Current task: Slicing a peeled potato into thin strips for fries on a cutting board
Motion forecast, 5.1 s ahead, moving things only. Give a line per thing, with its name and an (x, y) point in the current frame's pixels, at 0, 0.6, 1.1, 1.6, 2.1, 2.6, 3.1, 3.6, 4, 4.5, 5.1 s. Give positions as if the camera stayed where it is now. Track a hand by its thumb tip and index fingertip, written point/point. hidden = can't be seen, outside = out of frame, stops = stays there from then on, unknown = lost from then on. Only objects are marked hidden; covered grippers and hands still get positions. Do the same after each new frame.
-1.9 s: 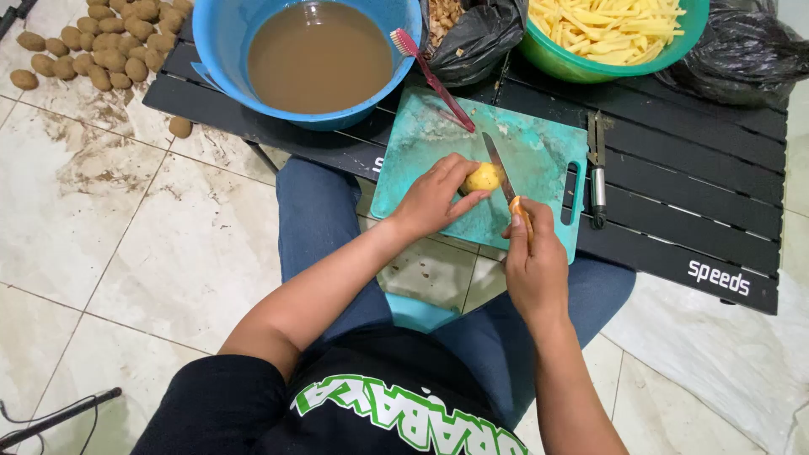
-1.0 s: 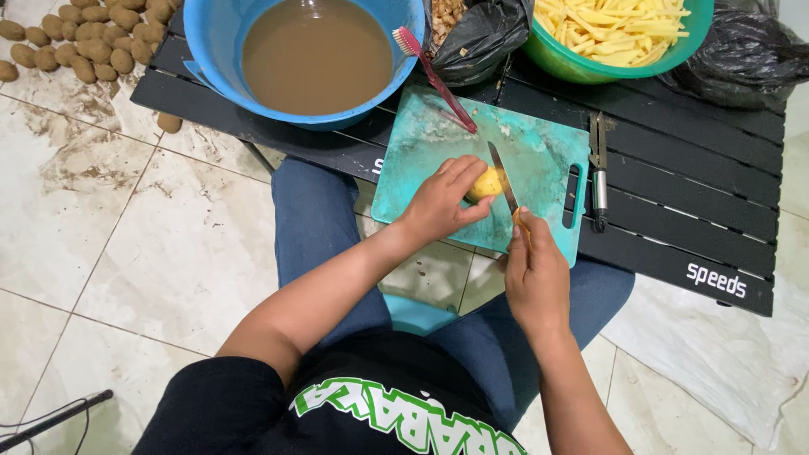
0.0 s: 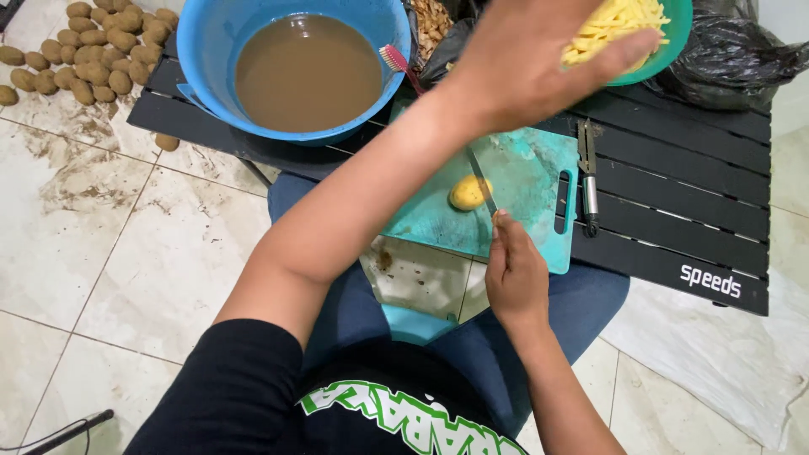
orange-handled knife: (488, 200) (500, 205) (490, 206) (494, 208) (494, 210) (492, 212) (512, 201) (500, 198) (482, 208) (487, 205) (490, 205)
peeled potato: (469, 192) (469, 192) (469, 192) (469, 192) (469, 192) (479, 192) (500, 177) (489, 175) (469, 189) (474, 187) (476, 187)
left hand: (642, 46)/(628, 10) (563, 155)/(578, 111) (555, 158)/(565, 124) (560, 155)/(564, 125) (555, 148)/(555, 129) (556, 129)/(564, 111) (450, 137)/(472, 108) (428, 156)/(442, 148) (453, 151)/(462, 124) (531, 131)/(535, 117) (530, 151)/(530, 140)
right hand: (496, 237)/(501, 219) (505, 235)/(509, 217) (490, 239)/(495, 216) (494, 234)/(495, 211) (499, 236)/(493, 213) (493, 238)/(491, 214) (516, 225)/(518, 209) (507, 224)/(505, 208) (487, 228)/(485, 213) (489, 230)/(490, 214) (493, 232)/(493, 211)

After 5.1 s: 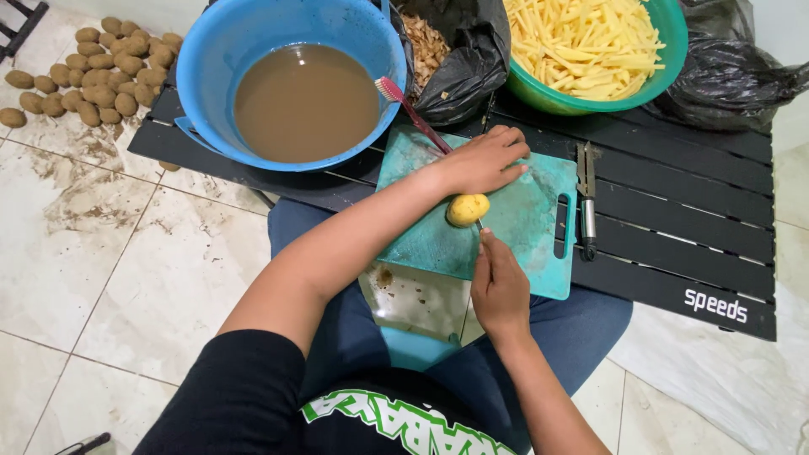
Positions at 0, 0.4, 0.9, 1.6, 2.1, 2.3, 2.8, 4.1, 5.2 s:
orange-handled knife: (480, 226) (476, 233) (470, 231) (506, 273) (509, 261) (506, 263) (524, 265) (483, 232) (471, 225)
peeled potato: (466, 209) (464, 234) (458, 242) (447, 232) (447, 233) (448, 233) (468, 236) (455, 220) (453, 220)
peeled potato half: hidden (493, 227) (493, 227) (501, 221) (512, 213) stops
left hand: (521, 172)/(521, 161) (522, 163)/(532, 145) (462, 273)/(460, 222) (431, 262)/(449, 213) (433, 267)/(448, 212) (439, 266)/(450, 212) (470, 271)/(474, 212) (456, 249)/(449, 199) (453, 246)/(448, 199)
right hand: (484, 253)/(484, 232) (481, 259)/(481, 234) (479, 253)/(479, 245) (514, 297)/(513, 283) (513, 282)/(516, 267) (512, 285)/(512, 271) (536, 294)/(539, 279) (493, 256)/(492, 239) (481, 247)/(476, 239)

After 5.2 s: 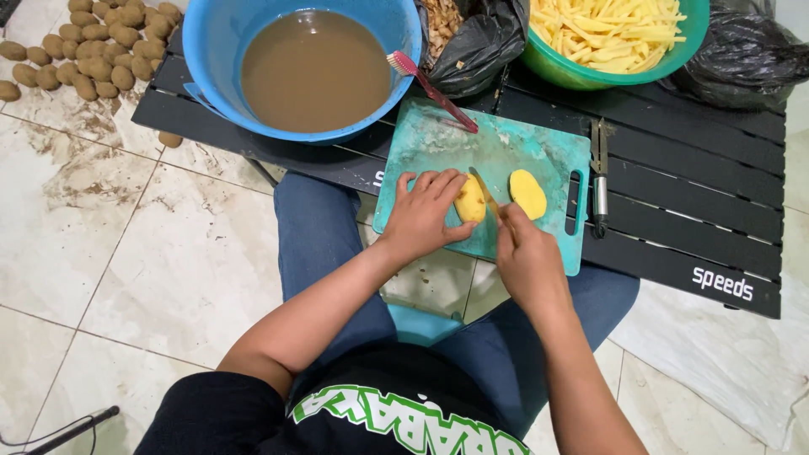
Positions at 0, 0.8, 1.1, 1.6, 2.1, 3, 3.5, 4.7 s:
orange-handled knife: (492, 205) (519, 266) (517, 230) (498, 206) (491, 201) (490, 220) (504, 252) (508, 227)
right hand: (502, 226)/(496, 219) (532, 293)/(527, 274) (527, 254)/(521, 237) (506, 228)/(502, 213) (503, 226)/(496, 215) (503, 247)/(500, 230) (516, 287)/(513, 263) (514, 254)/(519, 232)

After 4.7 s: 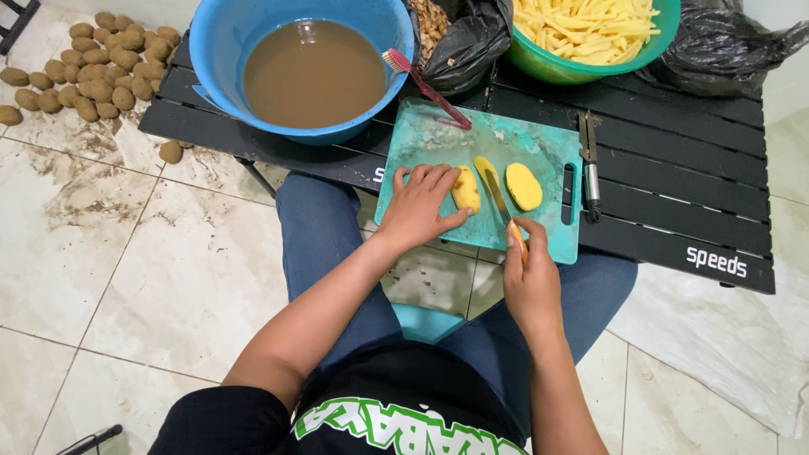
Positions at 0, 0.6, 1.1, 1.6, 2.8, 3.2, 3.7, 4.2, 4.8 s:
orange-handled knife: (506, 216) (508, 206) (488, 202) (487, 199) (484, 208) (497, 232) (504, 233) (490, 209) (492, 204)
right hand: (513, 242)/(516, 221) (518, 240)/(520, 216) (498, 229)/(496, 212) (495, 229)/(495, 217) (486, 216)/(491, 232) (502, 252)/(505, 266) (507, 251)/(508, 274) (496, 235)/(497, 244) (497, 228)/(500, 241)

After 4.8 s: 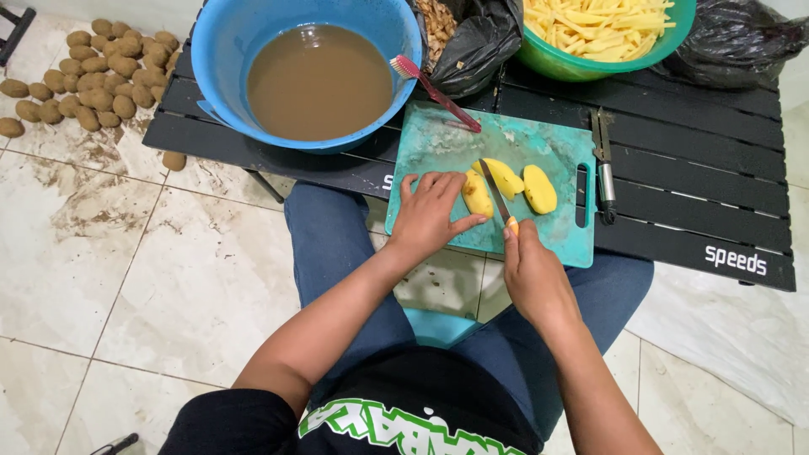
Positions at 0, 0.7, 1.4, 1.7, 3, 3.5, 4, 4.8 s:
left hand: (486, 220)/(466, 179) (484, 220)/(465, 178) (484, 221)/(466, 179) (480, 220)/(464, 180) (477, 220)/(464, 180) (473, 219)/(468, 167) (453, 214)/(486, 172) (481, 215)/(478, 162)

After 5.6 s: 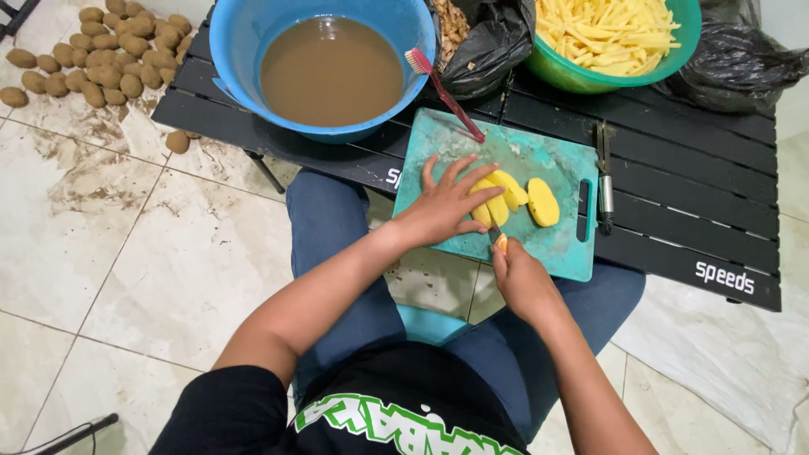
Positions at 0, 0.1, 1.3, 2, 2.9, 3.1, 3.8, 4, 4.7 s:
orange-handled knife: (494, 230) (492, 233) (514, 254) (540, 240) (491, 226) (492, 222) (484, 221) (484, 223) (494, 252)
peeled potato: (482, 206) (481, 207) (480, 193) (482, 188) (469, 206) stops
left hand: (483, 229)/(499, 193) (483, 230)/(498, 188) (479, 216)/(488, 171) (474, 196)/(474, 182) (466, 203)/(460, 212) (469, 205)/(465, 210) (471, 206)/(466, 209) (470, 206)/(466, 210) (472, 202)/(458, 206)
right hand: (493, 250)/(502, 257) (492, 252)/(503, 259) (521, 284)/(526, 294) (544, 268)/(535, 278) (495, 247)/(494, 254) (496, 241)/(495, 247) (487, 249)/(494, 242) (486, 247)/(492, 247) (501, 283)/(505, 284)

